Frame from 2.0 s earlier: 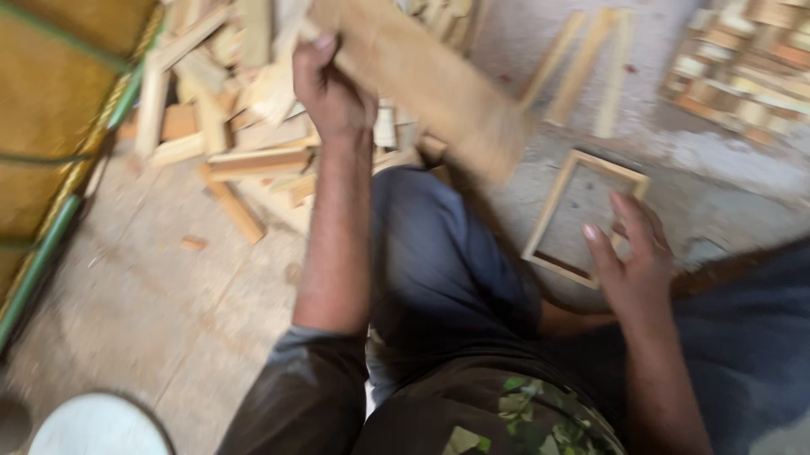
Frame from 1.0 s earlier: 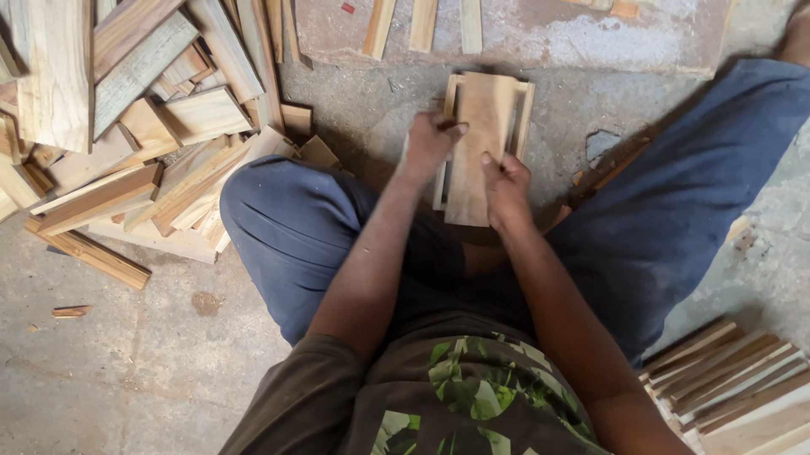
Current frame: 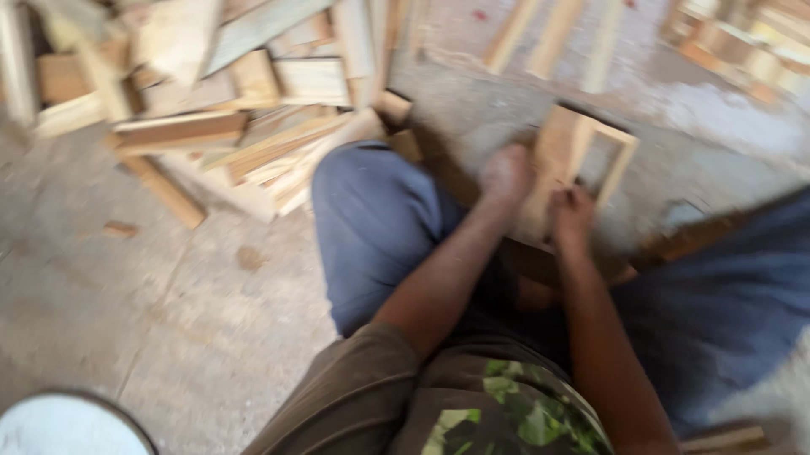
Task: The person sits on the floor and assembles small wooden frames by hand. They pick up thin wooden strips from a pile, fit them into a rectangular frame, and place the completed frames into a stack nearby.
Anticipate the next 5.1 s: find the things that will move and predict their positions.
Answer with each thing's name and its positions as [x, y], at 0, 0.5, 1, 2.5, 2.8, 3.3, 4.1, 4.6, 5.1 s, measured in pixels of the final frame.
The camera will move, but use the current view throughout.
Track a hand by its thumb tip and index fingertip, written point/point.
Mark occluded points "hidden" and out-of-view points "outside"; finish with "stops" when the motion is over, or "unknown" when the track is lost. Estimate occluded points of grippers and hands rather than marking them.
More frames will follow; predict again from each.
pale wooden plank: hidden hidden hidden [206, 235] [159, 134] [577, 211] [578, 220] [529, 217] [559, 219]
left hand: [521, 164]/[518, 168] [528, 132]/[520, 132] [243, 196]/[242, 194] [220, 239]/[193, 244] [208, 196]/[199, 193] [579, 225]/[552, 226] [545, 204]/[543, 194] [542, 199]/[530, 195] [573, 194]/[563, 197]
right hand: [557, 190]/[555, 192] [558, 182]/[570, 157] [558, 257]/[569, 240] [589, 246]/[600, 225] [569, 234]/[572, 211] [605, 215]/[592, 208] [611, 217]/[549, 206] [559, 231]/[559, 229] [752, 262]/[735, 243]

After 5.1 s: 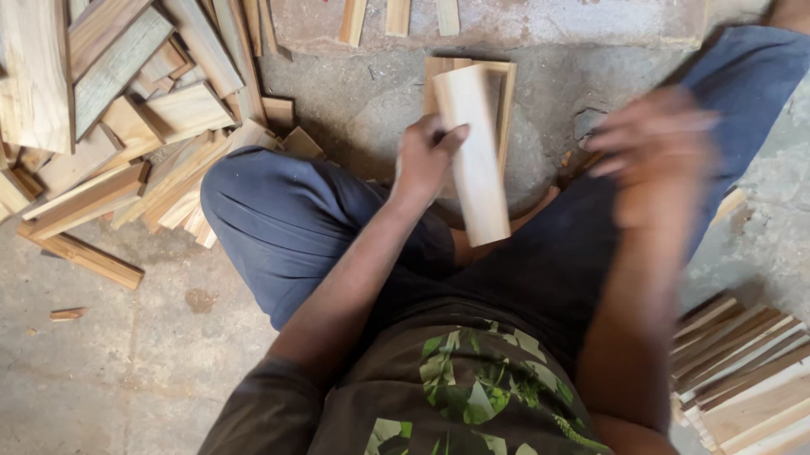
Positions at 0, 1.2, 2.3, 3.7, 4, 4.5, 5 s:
wide brown wooden plank: [439, 76] [467, 121] [439, 132] [439, 132] [439, 132] [447, 121] [454, 119]
pale wooden plank: [472, 155] [514, 121] [306, 104] stops
narrow tan wooden plank: hidden hidden [234, 189] [153, 128] [197, 91] [493, 135] [490, 119]
left hand: [465, 126]/[460, 133] [439, 120]/[434, 122] [200, 231]/[192, 238] [93, 172]/[70, 175] [136, 89]/[107, 70] [440, 115]/[424, 106] [438, 120]/[427, 119]
right hand: [640, 137]/[622, 124] [502, 144]/[522, 138] [443, 208]/[443, 182] [443, 215]/[439, 191] [426, 157]/[432, 111] [502, 142]/[497, 137] [499, 123]/[496, 119]

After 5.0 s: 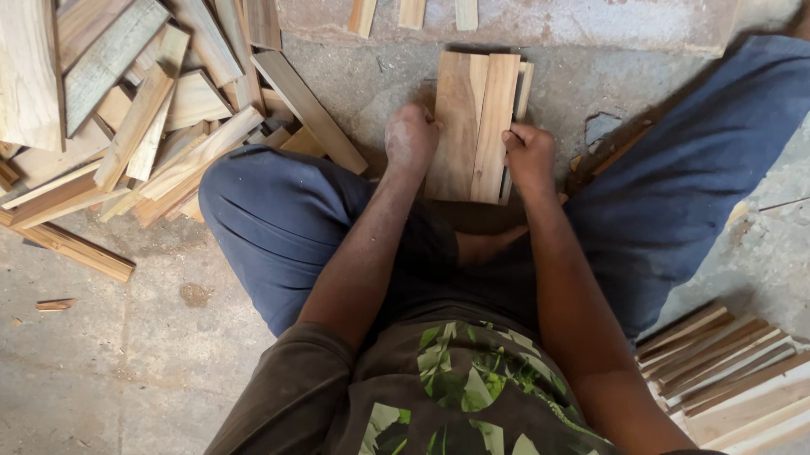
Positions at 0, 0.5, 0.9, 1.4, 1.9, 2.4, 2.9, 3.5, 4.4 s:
reddish-brown wooden strip: hidden hidden hidden hidden [201, 193] [201, 193] [205, 230] [110, 273] outside
left hand: [441, 126]/[430, 124] [443, 119]/[430, 117] [440, 119]/[431, 118] [423, 97]/[408, 91] [147, 211]/[119, 205] [172, 242]/[88, 219] [237, 270]/[199, 254] [108, 308]/[128, 304] [203, 229]/[162, 213]
right hand: [503, 132]/[500, 127] [502, 135]/[506, 131] [503, 136]/[507, 136] [546, 133]/[544, 133] [549, 135]/[556, 130] [527, 154]/[530, 146] [508, 163]/[512, 155] [498, 166]/[501, 157] [497, 171]/[500, 162]

